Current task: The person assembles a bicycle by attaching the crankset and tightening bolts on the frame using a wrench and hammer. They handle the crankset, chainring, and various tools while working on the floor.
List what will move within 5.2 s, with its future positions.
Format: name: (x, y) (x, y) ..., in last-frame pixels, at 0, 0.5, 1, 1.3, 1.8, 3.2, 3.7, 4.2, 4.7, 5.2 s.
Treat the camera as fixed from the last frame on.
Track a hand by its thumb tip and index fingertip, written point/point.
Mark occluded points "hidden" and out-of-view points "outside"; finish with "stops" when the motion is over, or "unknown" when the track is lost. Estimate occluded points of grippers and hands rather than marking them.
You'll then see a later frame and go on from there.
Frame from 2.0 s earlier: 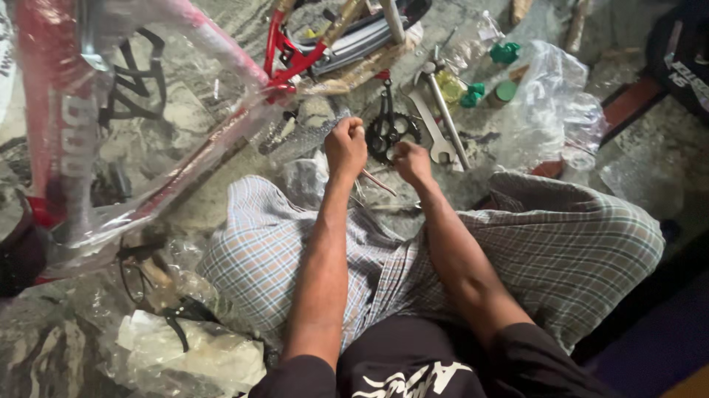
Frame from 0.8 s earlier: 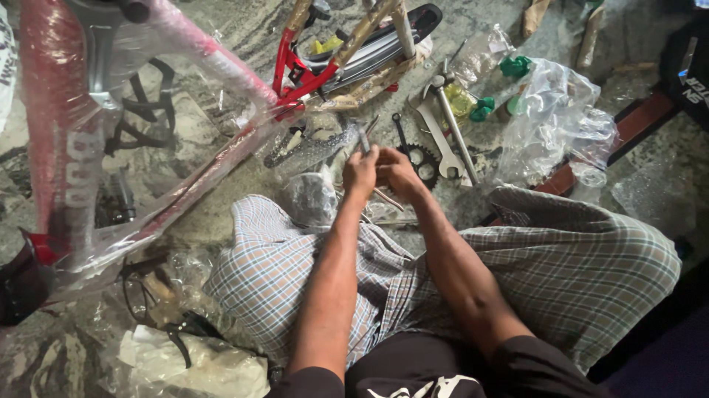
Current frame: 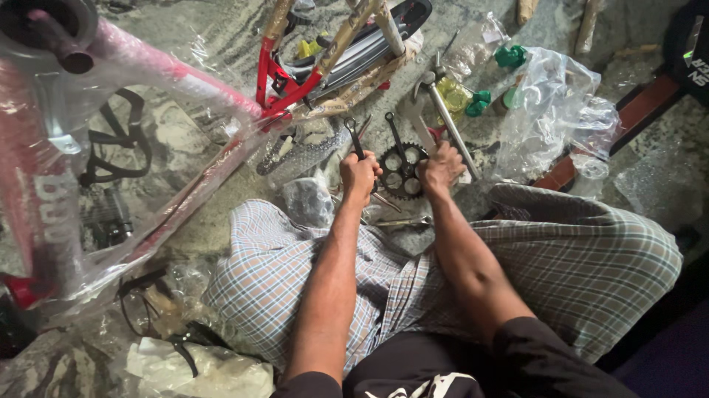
black crank arm: (359, 153) (366, 143) (375, 144) (380, 145) (372, 135) (375, 138) (370, 137) (381, 160) (385, 177) (377, 169)
black chainring with crank: (404, 169) (388, 169) (395, 163) stops
flat open-end wrench: (424, 133) (396, 150) (403, 165) stops
steel claw hammer: (449, 124) (449, 124) (432, 115) (415, 137) (451, 163) stops
left hand: (373, 154)/(375, 154) (379, 152)/(382, 154) (387, 153)/(389, 156) (392, 153)/(393, 157) (380, 151)/(382, 156) (383, 151)/(384, 156) (383, 138)/(382, 139) (390, 155)/(390, 152) (393, 164)/(388, 164) (381, 153)/(374, 161)
right hand: (426, 159)/(439, 143) (399, 162)/(400, 153) (422, 131)/(438, 110) (416, 140)/(422, 140) (387, 77)/(382, 61) (427, 67)/(425, 58) (385, 135)/(384, 133) (397, 165)/(402, 143) (401, 155)/(396, 153) (398, 154)/(393, 150)

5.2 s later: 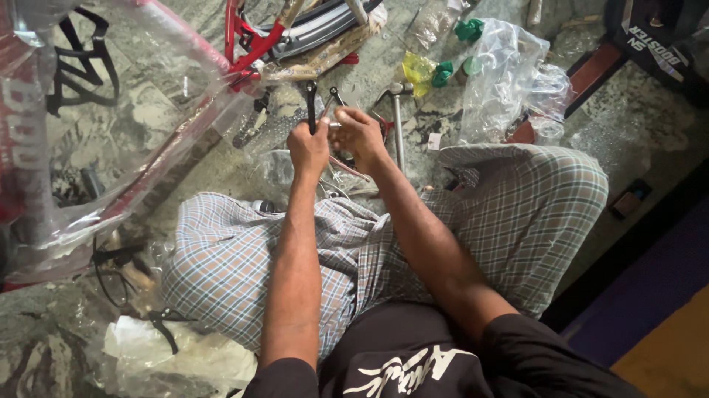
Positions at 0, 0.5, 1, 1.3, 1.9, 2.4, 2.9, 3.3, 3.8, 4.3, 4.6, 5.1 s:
black crank arm: (312, 119) (312, 119) (307, 116) (306, 117) (308, 121) (304, 109) (285, 96) (282, 97) (307, 121) outside outside outside
small silver cotter pin: (335, 125) (334, 126) (332, 128) (330, 125) (331, 135) (345, 116) (345, 129) (329, 129) (306, 128) (284, 122) (270, 119) outside
left hand: (325, 118)/(321, 128) (324, 117)/(320, 130) (319, 116)/(314, 127) (318, 117)/(315, 130) (323, 121)/(322, 132) (311, 110)/(321, 113) (292, 97)/(292, 86) (291, 98)/(289, 108) (322, 115)/(310, 94) outside outside outside
right hand: (342, 118)/(338, 116) (342, 123)/(338, 118) (338, 124)/(335, 119) (340, 123)/(335, 118) (330, 133)/(332, 128) (350, 109)/(343, 97) (335, 107)/(334, 123) (323, 107)/(328, 114) (306, 93)/(315, 99) (312, 124)/(304, 109) (264, 102)/(252, 104) outside

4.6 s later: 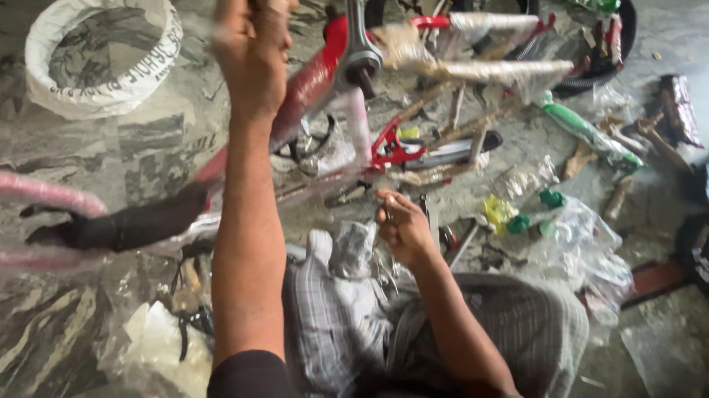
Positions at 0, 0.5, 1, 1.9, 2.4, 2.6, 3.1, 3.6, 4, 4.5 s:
black crank arm: (255, 17) outside (302, 16) (307, 22) (308, 30) (309, 28) (316, 16) (329, 19) (336, 22) (330, 26)
small silver cotter pin: (387, 210) (384, 115) outside outside outside outside outside outside (354, 10) (330, 11)
left hand: outside/(282, 7) (296, 4)/outside (297, 28)/outside (307, 39)/(309, 12) (314, 44)/(312, 21) (315, 43)/(314, 23) (300, 25)/(310, 3) (323, 23)/(337, 15) (325, 8)/(329, 18) (322, 11)/(325, 27)
right hand: (390, 197)/(379, 193) outside outside outside outside outside outside outside outside outside/(335, 1)

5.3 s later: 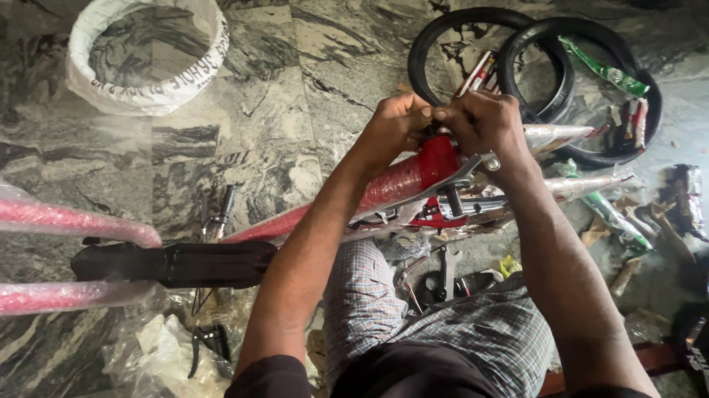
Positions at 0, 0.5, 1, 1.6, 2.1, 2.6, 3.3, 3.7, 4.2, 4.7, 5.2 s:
black crank arm: (430, 127) (432, 123) (432, 124) (449, 116) (455, 118) (510, 136) (518, 112) (511, 115) (472, 126) stops
steel claw hammer: hidden hidden hidden hidden hidden (505, 308) (486, 294) (537, 273) (626, 198) (559, 145) (569, 120)
left hand: (429, 107)/(433, 117) (430, 91)/(434, 118) (440, 85)/(449, 128) (453, 101)/(455, 125) (447, 108)/(440, 128) (440, 148)/(451, 130) (438, 141)/(456, 115) (420, 148)/(417, 137) (489, 161)/(491, 182) (482, 121)/(491, 146) (476, 115)/(491, 142)
right hand: (444, 108)/(451, 119) (447, 114)/(448, 116) (450, 109)/(453, 113) (475, 97)/(472, 89) (478, 93)/(477, 88) (569, 248)/(565, 246) (467, 294)/(474, 299) (514, 263)/(517, 265) (575, 224)/(572, 199) (527, 163)/(521, 134) (547, 144)/(555, 100)

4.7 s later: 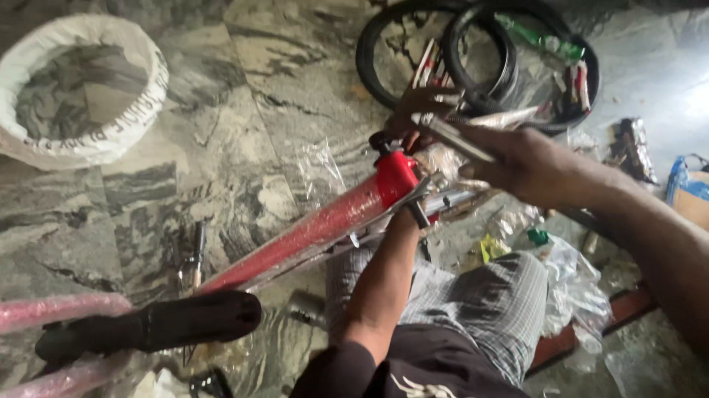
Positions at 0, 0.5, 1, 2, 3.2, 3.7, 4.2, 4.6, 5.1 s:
black crank arm: (415, 124) (418, 129) (414, 133) (409, 137) (403, 138) (419, 88) (334, 89) (324, 101) (315, 118)
steel claw hammer: (487, 155) (495, 128) (501, 126) (552, 139) (409, 270) (407, 287) stops
left hand: (424, 119)/(438, 141) (417, 114)/(437, 138) (416, 109)/(435, 137) (413, 111)/(427, 137) (371, 96)/(373, 98) (432, 107)/(418, 110) (365, 70)/(369, 88) (347, 80)/(345, 63) (336, 97)/(337, 83)
right hand: (469, 162)/(459, 133) (484, 141)/(483, 94) (491, 142)/(483, 105) (523, 159)/(517, 126) (410, 280)/(410, 284) (399, 283)/(403, 281) (463, 132)/(452, 128) (365, 121)/(359, 116) (372, 120)/(363, 117)

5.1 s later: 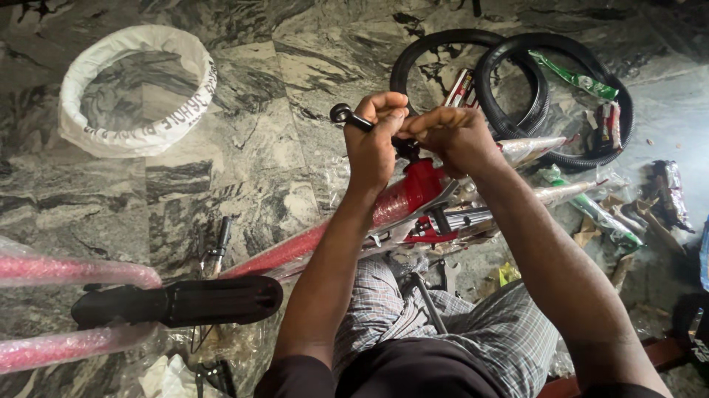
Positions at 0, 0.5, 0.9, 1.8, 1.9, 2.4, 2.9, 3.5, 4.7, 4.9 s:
left hand: (397, 112)/(400, 101) (400, 116)/(402, 103) (408, 124)/(409, 126) (398, 105)/(404, 123) (397, 107)/(404, 122) (395, 106)/(403, 121) (397, 106)/(403, 121) (396, 107)/(403, 125) stops
right hand: (423, 137)/(416, 133) (425, 131)/(417, 128) (429, 125)/(433, 127) (410, 138)/(421, 137) (408, 138)/(420, 137) (420, 142)/(415, 133) stops

